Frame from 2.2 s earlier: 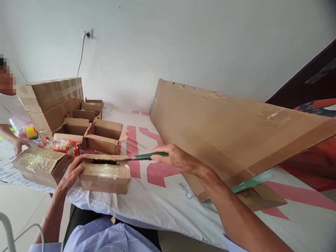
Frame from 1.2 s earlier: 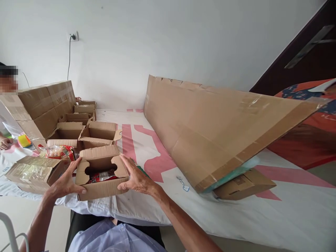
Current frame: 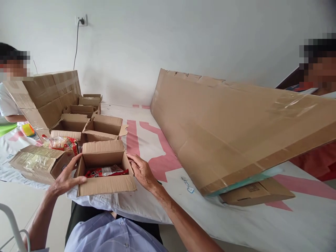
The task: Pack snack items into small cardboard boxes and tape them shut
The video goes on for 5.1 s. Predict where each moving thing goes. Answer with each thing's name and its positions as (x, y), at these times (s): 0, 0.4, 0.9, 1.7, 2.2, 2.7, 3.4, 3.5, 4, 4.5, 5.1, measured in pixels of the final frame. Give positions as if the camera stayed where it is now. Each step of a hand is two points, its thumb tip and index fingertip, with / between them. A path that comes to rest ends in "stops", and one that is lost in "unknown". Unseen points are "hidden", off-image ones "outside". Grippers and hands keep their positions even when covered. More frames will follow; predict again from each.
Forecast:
small cardboard box with rounded flaps: (105, 172) (105, 173) (107, 175) (111, 175) (112, 177) (112, 178) (113, 182) stops
red snack pouch: (107, 172) (107, 172) (98, 178) (103, 177) (103, 180) (101, 180) (106, 162) (108, 160) (96, 142) (101, 149) (99, 131)
right hand: (132, 162)/(122, 154) (117, 165)/(112, 167) (111, 179)/(103, 177) (123, 180)/(115, 177) (125, 186)/(125, 185) (122, 189)/(125, 191) (119, 143)/(122, 146) (115, 140)/(119, 142) (113, 120)/(115, 116) (118, 127)/(114, 121) (114, 133)/(112, 130)

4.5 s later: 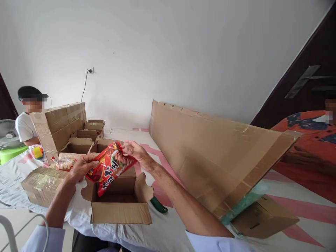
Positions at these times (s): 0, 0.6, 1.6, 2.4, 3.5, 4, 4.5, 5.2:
small cardboard box with rounded flaps: (120, 197) (120, 197) (120, 197) (120, 197) (120, 197) (126, 200) (127, 210) (127, 210)
red snack pouch: (110, 165) (110, 151) (113, 156) (112, 162) (108, 146) (140, 130) (143, 138) (145, 145)
clear and red biscuit packet: (64, 165) (64, 165) (64, 165) (64, 165) (64, 165) (64, 165) (64, 165) (76, 162)
left hand: (103, 163)/(101, 167) (103, 154)/(106, 152) (106, 153)/(104, 156) (105, 153)/(101, 156) (102, 146)/(96, 150) (104, 204)/(109, 181) (104, 168)/(108, 161) (85, 186)/(86, 186)
right hand: (122, 149)/(119, 144) (119, 155)/(117, 152) (121, 156)/(123, 157) (121, 151)/(122, 154) (119, 156)/(121, 158) (149, 139)/(153, 143) (153, 148)/(156, 151) (154, 153)/(158, 157)

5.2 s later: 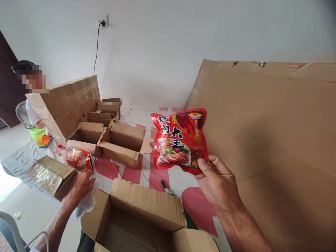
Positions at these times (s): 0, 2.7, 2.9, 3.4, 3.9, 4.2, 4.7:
red snack pouch: (180, 140) (184, 158) (183, 161) (187, 160) (173, 160) (143, 152) (104, 164)
small open cardboard box: (122, 144) (125, 144) (126, 146) (121, 148) (92, 137) (91, 138) (88, 139)
clear and red biscuit packet: (77, 157) (93, 131) (93, 131) (93, 131) hidden hidden hidden
left hand: (92, 180)/(94, 179) (121, 159)/(127, 148) (121, 158)/(126, 144) (108, 157)/(114, 157) (86, 143)/(91, 138) (82, 144)/(82, 133) (79, 150)/(81, 143)
right hand: (198, 158)/(202, 161) (196, 173)/(195, 176) (197, 173)/(196, 176) (199, 174)/(199, 177) (186, 171)/(184, 174) (155, 158)/(157, 164) (113, 162)/(117, 161)

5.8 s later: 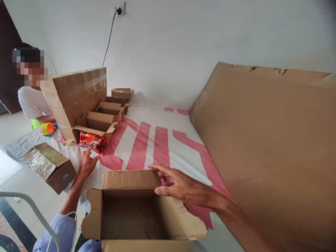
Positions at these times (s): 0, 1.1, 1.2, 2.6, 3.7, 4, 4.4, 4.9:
small cardboard box with rounded flaps: (136, 212) (127, 143) stops
small taped cardboard box: (50, 167) (50, 167) (50, 167) (50, 167) (50, 167) (50, 167) (55, 164) (113, 183)
left hand: (99, 155)/(93, 148) (96, 180)/(99, 175) (99, 180)/(101, 174) (101, 174)/(101, 164) (34, 156)/(22, 152) (38, 158)/(23, 151) (40, 154)/(35, 153) (85, 170)/(86, 162)
right hand: (153, 187)/(144, 170) (161, 143)/(161, 136) (163, 147)/(163, 140) (236, 232)/(227, 225) (154, 218)/(148, 209) (115, 211)/(112, 193) (70, 201)/(84, 164) (127, 210)/(138, 181)

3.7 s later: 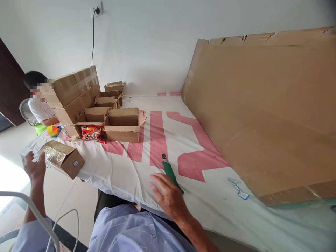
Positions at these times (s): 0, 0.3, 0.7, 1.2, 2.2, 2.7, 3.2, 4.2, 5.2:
green utility knife: (170, 172) (170, 172) (170, 172) (170, 172) hidden hidden hidden (166, 164) (183, 178)
small taped cardboard box: (62, 158) (62, 158) (65, 158) (116, 164) hidden hidden (128, 162) (126, 160) (131, 162)
left hand: (46, 152)/(36, 151) (50, 152)/(37, 149) (51, 150)/(47, 151) (91, 156)/(91, 151) (59, 167)/(58, 172) unknown
right hand: (152, 182)/(148, 177) (121, 184)/(116, 171) (83, 182)/(89, 152) (130, 179)/(135, 155) unknown

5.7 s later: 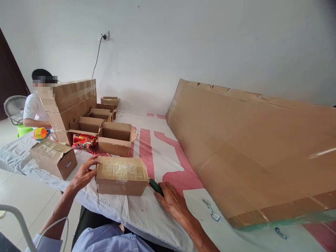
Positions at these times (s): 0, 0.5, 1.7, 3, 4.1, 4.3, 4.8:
green utility knife: (156, 186) (128, 162) (151, 166) (170, 180) (136, 162) (178, 165) (174, 182)
left hand: (101, 170)/(104, 165) (99, 175)/(104, 165) (104, 172)/(109, 163) (108, 174)/(111, 162) (106, 177)/(112, 162) (107, 176)/(110, 159) (107, 186)/(107, 155)
right hand: (159, 192)/(158, 191) (131, 163)/(125, 166) (155, 166)/(158, 174) (167, 183)/(167, 177) (142, 164)/(143, 171) (177, 166)/(179, 172) (177, 187)/(172, 181)

